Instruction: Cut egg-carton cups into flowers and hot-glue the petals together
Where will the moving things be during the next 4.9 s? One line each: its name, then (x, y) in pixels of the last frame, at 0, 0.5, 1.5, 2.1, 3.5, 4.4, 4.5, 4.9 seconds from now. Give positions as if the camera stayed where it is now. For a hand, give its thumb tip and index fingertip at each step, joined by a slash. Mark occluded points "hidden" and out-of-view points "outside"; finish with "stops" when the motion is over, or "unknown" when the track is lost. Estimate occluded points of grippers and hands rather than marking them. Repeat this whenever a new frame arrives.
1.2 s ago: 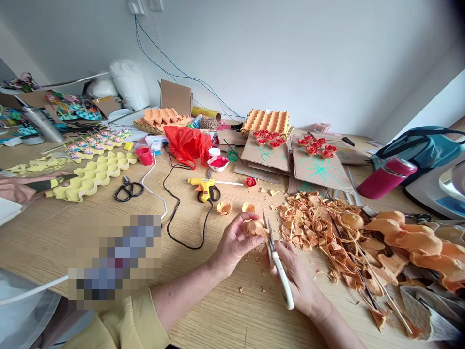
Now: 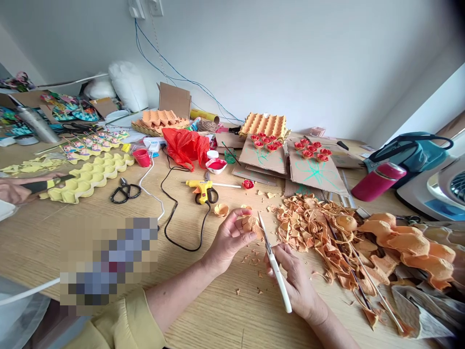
white-handled scissors: (272, 258) (281, 253) (251, 297) (299, 256) (298, 264) stops
orange egg-carton cup: (251, 225) (239, 213) (230, 214) (245, 229) (240, 239) (243, 239) stops
orange egg-carton cup: (245, 207) (245, 207) (245, 207) (245, 207) (245, 207) (245, 209) (247, 208) (255, 217)
thin wooden stick: (378, 291) (378, 291) (378, 291) (378, 291) (362, 265) (252, 200) (253, 199) (260, 206)
left hand: (258, 234)/(250, 216) (246, 222)/(239, 208) (227, 211)/(224, 202) (239, 233)/(245, 217) (241, 244)/(243, 238) (240, 245)/(245, 231) (240, 244)/(245, 231) (244, 246)/(243, 223)
right hand: (266, 264)/(271, 274) (280, 258)/(291, 271) (260, 296)/(268, 304) (301, 274)/(310, 279) (361, 280)/(359, 277) (254, 207)/(257, 212) (255, 205)/(258, 210) (260, 215)/(268, 222)

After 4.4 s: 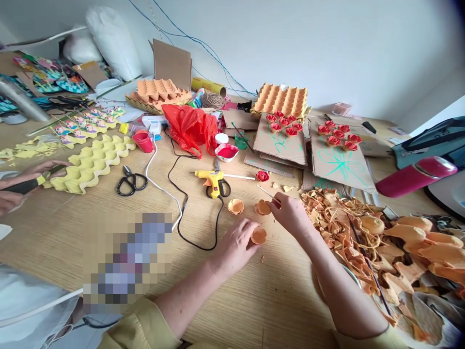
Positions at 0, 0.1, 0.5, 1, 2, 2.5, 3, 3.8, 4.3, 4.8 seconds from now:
orange egg-carton cup: (258, 236) (258, 235) (258, 235) (257, 234) (267, 217) stops
orange egg-carton cup: (262, 207) (264, 206) (276, 220) (298, 225) (302, 234) (292, 239) (268, 241) (272, 242) (276, 250) (275, 250)
thin wooden stick: (267, 194) (268, 193) (278, 203) (304, 207) (309, 218) (294, 222) (286, 231) (293, 253) (295, 252) (297, 254)
left hand: (256, 243)/(263, 231) (257, 243)/(263, 231) (261, 246)/(261, 224) (260, 215)/(269, 206) (264, 229)/(272, 216) (290, 252)/(285, 224) (276, 241)/(276, 242) (274, 256)/(281, 238) (275, 263)/(282, 242) (278, 262)/(283, 243)
right hand: (270, 203)/(273, 209) (272, 202)/(276, 207) (279, 215)/(288, 223) (301, 220)/(313, 232) (307, 231)/(312, 241) (297, 234)/(303, 244) (298, 242)/(285, 235) (288, 250)/(288, 256) (289, 249)/(285, 248) (288, 251)/(277, 246)

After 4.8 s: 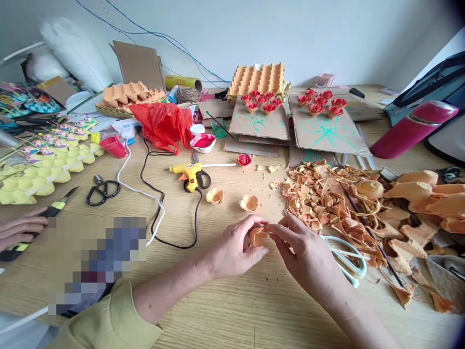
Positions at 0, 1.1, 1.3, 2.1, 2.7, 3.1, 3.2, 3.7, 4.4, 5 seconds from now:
thin wooden stick: (288, 237) (313, 244) (314, 246) (315, 243) (308, 239) stops
left hand: (264, 249)/(268, 227) (261, 235)/(266, 234) (260, 235)/(267, 230) (266, 233)/(264, 232) (268, 232)/(261, 234) (268, 232)/(262, 234) (268, 235)/(263, 234) (266, 231)/(263, 233) stops
right hand: (274, 234)/(262, 231) (270, 240)/(264, 239) (272, 241)/(263, 231) (274, 238)/(266, 234) (272, 235)/(268, 238) (272, 233)/(267, 234) (272, 234)/(266, 235) (273, 233)/(267, 235) (272, 233)/(269, 241) (274, 233)/(266, 233)

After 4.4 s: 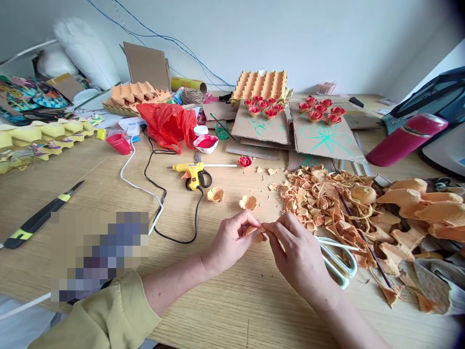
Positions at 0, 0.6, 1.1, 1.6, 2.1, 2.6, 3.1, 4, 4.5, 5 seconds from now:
orange egg-carton cup: (256, 234) (255, 233) (254, 231) (253, 223) (257, 228) stops
left hand: (265, 230)/(259, 230) (263, 228)/(258, 230) (261, 228)/(258, 227) (255, 223)/(263, 213) (257, 230)/(266, 219) (259, 226)/(262, 226) stops
right hand: (268, 231)/(265, 239) (271, 231)/(263, 231) (268, 230)/(263, 229) (271, 229)/(263, 224) (270, 230)/(263, 228) (268, 230)/(262, 235) (268, 229)/(263, 234) (269, 228)/(264, 230) (269, 228)/(263, 228) (269, 228)/(262, 225)

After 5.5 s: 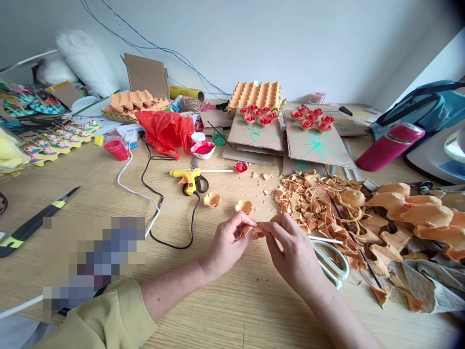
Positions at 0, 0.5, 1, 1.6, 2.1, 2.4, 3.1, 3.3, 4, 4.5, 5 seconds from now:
thin wooden stick: (296, 234) (295, 234) (295, 234) (290, 234) (294, 243) (298, 244) (298, 242) (298, 242) (304, 240) stops
left hand: (257, 230)/(256, 230) (255, 231)/(255, 231) (254, 232)/(253, 231) (256, 224)/(260, 218) (259, 231)/(261, 221) (263, 238)/(261, 225) (256, 230)/(255, 230) (258, 230)/(254, 232) stops

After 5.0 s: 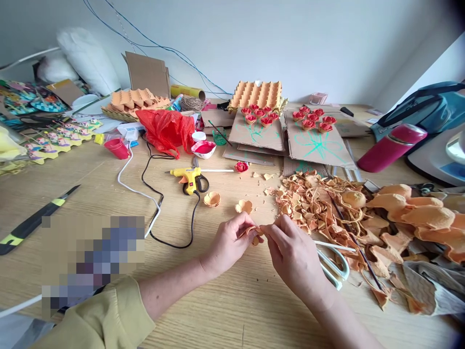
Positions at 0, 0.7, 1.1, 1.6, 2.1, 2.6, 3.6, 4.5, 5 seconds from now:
left hand: (261, 230)/(256, 233) (262, 230)/(256, 233) (262, 231)/(256, 234) (259, 232)/(256, 233) (263, 233)/(263, 225) (265, 238)/(263, 223) (259, 230)/(258, 232) stops
right hand: (268, 232)/(263, 238) (266, 232)/(260, 232) (267, 233)/(260, 237) (265, 232)/(262, 236) (268, 229)/(264, 229) (271, 231)/(264, 232) stops

